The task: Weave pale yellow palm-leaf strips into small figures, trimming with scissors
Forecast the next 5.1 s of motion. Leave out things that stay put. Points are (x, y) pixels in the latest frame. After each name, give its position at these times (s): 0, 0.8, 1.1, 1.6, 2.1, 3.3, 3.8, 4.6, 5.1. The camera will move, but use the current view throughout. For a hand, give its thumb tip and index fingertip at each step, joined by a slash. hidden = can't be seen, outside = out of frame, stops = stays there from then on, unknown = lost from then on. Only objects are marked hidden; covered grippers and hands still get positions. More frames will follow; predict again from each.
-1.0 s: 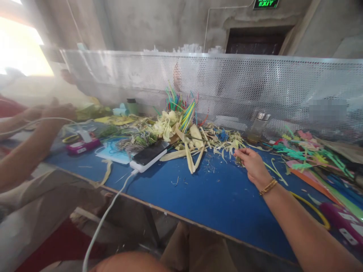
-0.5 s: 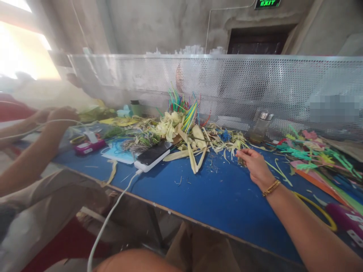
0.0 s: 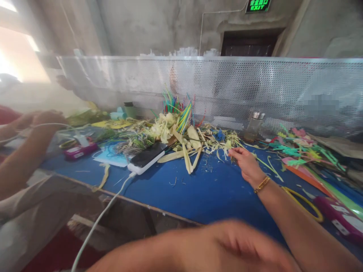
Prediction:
pale yellow palm-leaf strip weaving: (232, 155) (218, 150) (225, 151) (222, 151) (225, 151) (222, 153) (216, 150) (215, 153) (211, 158)
left hand: (251, 264)/outside (219, 150)/(218, 153) (226, 159)/(225, 162) (224, 159)/(223, 160) (227, 161)/(227, 163) (220, 155)/(220, 155) (217, 150)/(216, 151) (224, 160)/(222, 159) (222, 157)/(218, 157)
right hand: (228, 150)/(230, 153) (225, 151)/(222, 148) (227, 147)/(224, 155) (224, 150)/(227, 154) (226, 151)/(229, 154) (230, 152)/(234, 154) (257, 143)/(261, 144) (223, 152)/(224, 155) (225, 155)/(224, 146)

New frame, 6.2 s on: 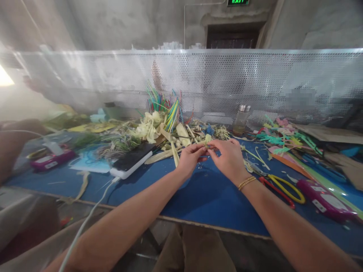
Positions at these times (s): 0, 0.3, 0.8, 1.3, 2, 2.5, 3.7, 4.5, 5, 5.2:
pale yellow palm-leaf strip weaving: (207, 148) (206, 148) (207, 150) (208, 149) (207, 148) (206, 149) (201, 154) (213, 151) (215, 155) (217, 155)
left hand: (210, 149)/(209, 148) (209, 149)/(207, 149) (210, 150)/(207, 151) (211, 150)/(206, 151) (210, 151)/(206, 153) (208, 155)/(208, 156) (209, 151)/(206, 152) (215, 156)/(212, 155) (216, 160)/(213, 159) (218, 162)/(214, 161)
right hand: (210, 151)/(207, 146) (209, 151)/(207, 145) (212, 153)/(211, 142) (211, 154)/(206, 141) (211, 150)/(209, 146) (209, 153)/(211, 151) (207, 152)/(204, 151) (215, 143)/(220, 146) (222, 139)/(226, 137) (230, 135)/(235, 136)

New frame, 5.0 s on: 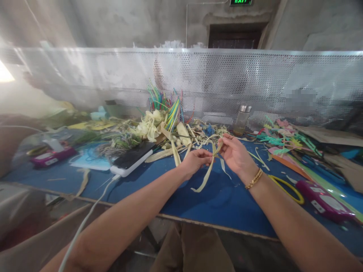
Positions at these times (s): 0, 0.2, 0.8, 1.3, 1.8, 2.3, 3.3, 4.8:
pale yellow palm-leaf strip weaving: (214, 154) (217, 154) (214, 150) (213, 154) (212, 154) (211, 153) (206, 154) (209, 151)
left hand: (216, 160)/(212, 159) (218, 161)/(214, 160) (214, 155)/(210, 153) (212, 157)/(211, 156) (214, 158)/(211, 158) (212, 151)/(207, 154) (208, 150)/(203, 151) (211, 152)/(207, 152)
right hand: (222, 139)/(226, 137) (230, 135)/(235, 136) (220, 145)/(221, 142) (214, 145)/(218, 154) (211, 150)/(208, 153) (213, 150)/(208, 147) (212, 152)/(212, 155) (212, 152)/(212, 152)

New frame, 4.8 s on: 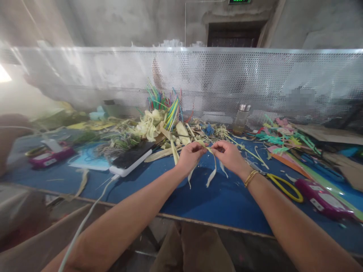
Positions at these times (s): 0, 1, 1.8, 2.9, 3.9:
pale yellow palm-leaf strip weaving: (208, 150) (207, 152) (206, 149) (214, 155) (213, 154)
left hand: (210, 152)/(206, 152) (206, 154)/(203, 154) (206, 152)/(201, 154) (216, 159)/(213, 158) (214, 157)/(209, 158)
right hand: (211, 151)/(211, 152) (208, 154)/(208, 153) (217, 142)/(219, 147) (227, 137)/(228, 141) (226, 138)/(228, 142)

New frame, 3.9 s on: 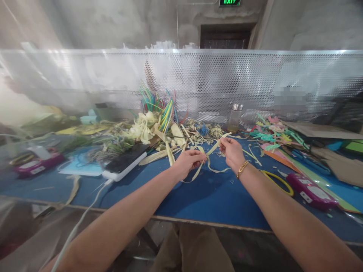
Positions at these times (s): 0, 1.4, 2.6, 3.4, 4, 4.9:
pale yellow palm-leaf strip weaving: (208, 154) (201, 150) (197, 149) stops
left hand: (208, 157)/(204, 158) (204, 153)/(199, 150) (195, 140)/(199, 149) (199, 146)/(199, 147) (198, 145)/(196, 146) (197, 145)/(196, 146)
right hand: (220, 138)/(222, 141) (202, 150)/(203, 151) (205, 147)/(203, 148) (207, 145)/(205, 150) (204, 149)/(202, 149) (206, 146)/(205, 147)

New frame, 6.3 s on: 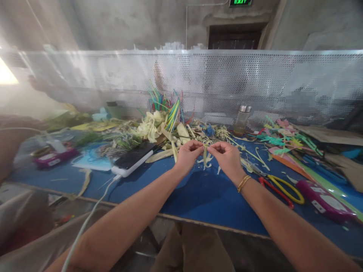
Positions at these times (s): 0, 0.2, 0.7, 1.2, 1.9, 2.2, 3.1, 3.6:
right hand: (209, 149)/(210, 150) (209, 149)/(210, 150) (210, 148)/(209, 150) (211, 148)/(210, 147) (207, 155)/(204, 158) (206, 154)/(204, 157) (211, 147)/(213, 150) (208, 149)/(212, 149)

